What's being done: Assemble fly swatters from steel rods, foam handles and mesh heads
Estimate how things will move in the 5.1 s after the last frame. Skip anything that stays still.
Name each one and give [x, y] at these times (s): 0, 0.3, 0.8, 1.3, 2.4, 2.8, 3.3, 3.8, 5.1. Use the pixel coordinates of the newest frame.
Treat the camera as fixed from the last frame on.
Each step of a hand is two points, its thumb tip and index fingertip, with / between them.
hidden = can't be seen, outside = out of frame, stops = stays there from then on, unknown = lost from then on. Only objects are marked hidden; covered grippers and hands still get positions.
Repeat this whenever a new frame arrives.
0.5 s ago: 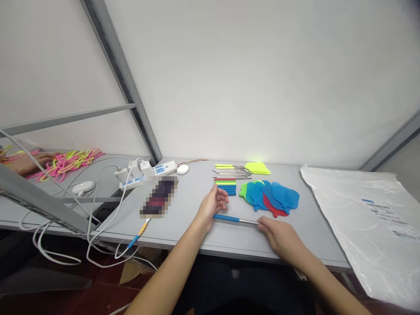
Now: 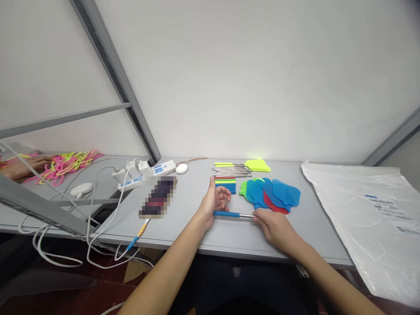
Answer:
telescopic steel rod: [247, 216] [250, 215] [252, 215] [254, 212] [252, 214] [250, 212] [247, 214] [253, 208] [247, 207]
blue foam handle: [226, 214] [231, 213] [234, 213] [235, 208] [232, 212] [231, 208] [233, 213] [238, 209] [235, 210]
blue mesh swatter head: [286, 193] [286, 193] [286, 193] [286, 193] [286, 193] [286, 193] [286, 193] [287, 189] [274, 194]
left hand: [213, 178]/[230, 195] [217, 178]/[235, 195] [222, 176]/[237, 194] [221, 200]/[219, 212] [216, 205]/[213, 219] [216, 201]/[214, 214] [235, 214]/[233, 215] [234, 210]/[237, 209] [235, 212]/[237, 210]
right hand: [256, 218]/[253, 223] [257, 217]/[256, 223] [259, 216]/[259, 222] [261, 216]/[257, 218] [259, 216]/[254, 217] [257, 215]/[252, 217] [253, 215]/[252, 215] [279, 201]/[281, 197] [273, 207]/[268, 202]

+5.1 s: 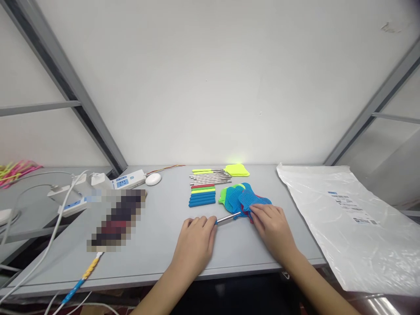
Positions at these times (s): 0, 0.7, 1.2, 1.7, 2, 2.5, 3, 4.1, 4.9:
telescopic steel rod: [228, 218] [229, 216] [230, 217] [229, 217] [229, 216] [230, 215] [249, 181] [235, 204] [236, 206]
blue mesh swatter head: [254, 201] [256, 203] [259, 206] [264, 212] [265, 216] [252, 201] [251, 196] [252, 202] [254, 202]
left hand: [215, 226]/[218, 223] [215, 227]/[218, 221] [215, 227]/[220, 220] [213, 227]/[219, 220] [214, 227]/[219, 220] [216, 226]/[220, 220] [238, 195]/[239, 192] [232, 208]/[221, 212] [232, 209]/[222, 214]
right hand: [254, 215]/[249, 210] [253, 217]/[250, 219] [254, 220]/[252, 226] [273, 221]/[273, 225] [282, 236]/[281, 234] [253, 217]/[251, 204] [247, 211]/[244, 200] [266, 212]/[252, 194] [263, 211]/[250, 200]

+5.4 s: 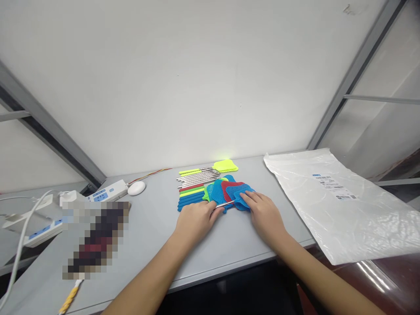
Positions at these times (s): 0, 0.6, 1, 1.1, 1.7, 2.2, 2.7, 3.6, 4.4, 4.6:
blue mesh swatter head: [244, 197] [247, 195] [248, 195] [249, 195] [251, 196] [248, 190] [253, 198] [251, 204] stops
right hand: [254, 205]/[241, 195] [254, 202]/[239, 194] [252, 202]/[239, 195] [252, 202]/[239, 197] [253, 203]/[239, 200] [249, 202]/[241, 191] [256, 193]/[253, 191] [248, 202]/[249, 207] [248, 204]/[250, 209] [249, 203]/[249, 206]

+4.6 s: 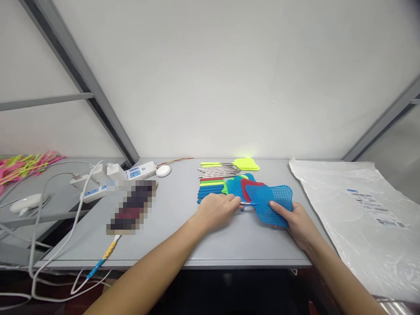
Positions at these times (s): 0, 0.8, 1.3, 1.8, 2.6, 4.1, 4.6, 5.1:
telescopic steel rod: [244, 203] [245, 205] [245, 202] [244, 201] [238, 188] [218, 215] [220, 216] [215, 212]
blue foam handle: hidden hidden [198, 197] [198, 197] [239, 232] [235, 225] [244, 225] [240, 224]
blue mesh swatter head: [273, 205] [278, 207] [272, 207] [272, 206] [236, 156] [181, 197] [173, 200] [169, 196]
left hand: [240, 206]/[234, 207] [241, 206]/[234, 208] [239, 203]/[236, 203] [241, 204]/[236, 205] [244, 187]/[236, 199] [207, 207]/[213, 207] [199, 204]/[202, 204] [205, 205]/[211, 204]
right hand: [271, 203]/[269, 207] [269, 209]/[268, 204] [267, 206]/[266, 207] [265, 206]/[265, 206] [242, 219]/[236, 212] [236, 230]/[226, 226] [247, 230]/[238, 228] [247, 229]/[238, 227]

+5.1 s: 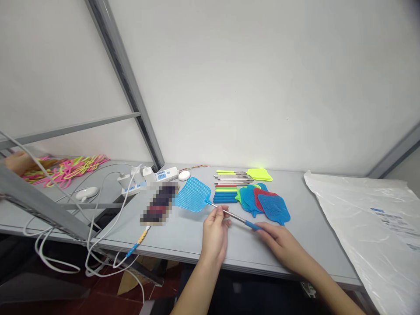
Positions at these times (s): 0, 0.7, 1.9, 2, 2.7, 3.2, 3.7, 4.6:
telescopic steel rod: [230, 214] [223, 209] [220, 203] [223, 203] [224, 205] [228, 206] [222, 207] [218, 199]
blue foam handle: [253, 227] [254, 227] [266, 223] [268, 223] [282, 222] [319, 243] [322, 238] [324, 230]
blue mesh swatter head: [192, 195] [179, 187] [160, 179] [162, 178] [146, 183] [148, 175] [141, 181] [122, 170]
left hand: [222, 206]/[226, 207] [221, 205]/[227, 207] [218, 199]/[224, 199] [224, 201]/[231, 201] [219, 200]/[225, 200] [225, 201]/[232, 205] [234, 205]/[244, 210] [244, 202]/[254, 206]
right hand: [259, 232]/[251, 230] [260, 232]/[252, 233] [269, 227]/[263, 226] [268, 226]/[263, 225] [280, 225]/[276, 224] [265, 223]/[265, 227] [269, 223]/[266, 224] [276, 218]/[277, 222]

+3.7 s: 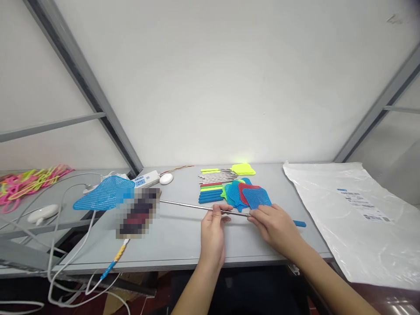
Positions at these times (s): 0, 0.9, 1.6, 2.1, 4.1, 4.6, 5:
telescopic steel rod: [206, 208] [202, 201] [182, 187] [185, 186] [225, 178] [216, 179] [218, 179]
blue foam handle: [299, 224] [300, 216] [304, 214] hidden hidden hidden hidden
blue mesh swatter head: [106, 193] [79, 183] [56, 148] [67, 147] [119, 151] [118, 162] [122, 165]
left hand: [217, 205]/[227, 208] [227, 200]/[237, 202] [231, 194]/[243, 197] [229, 192]/[238, 196] [190, 168]/[204, 174] [160, 167]/[176, 169] [164, 168]/[179, 173]
right hand: [253, 217]/[250, 218] [259, 211]/[260, 214] [264, 208]/[264, 211] [265, 209]/[265, 211] unknown

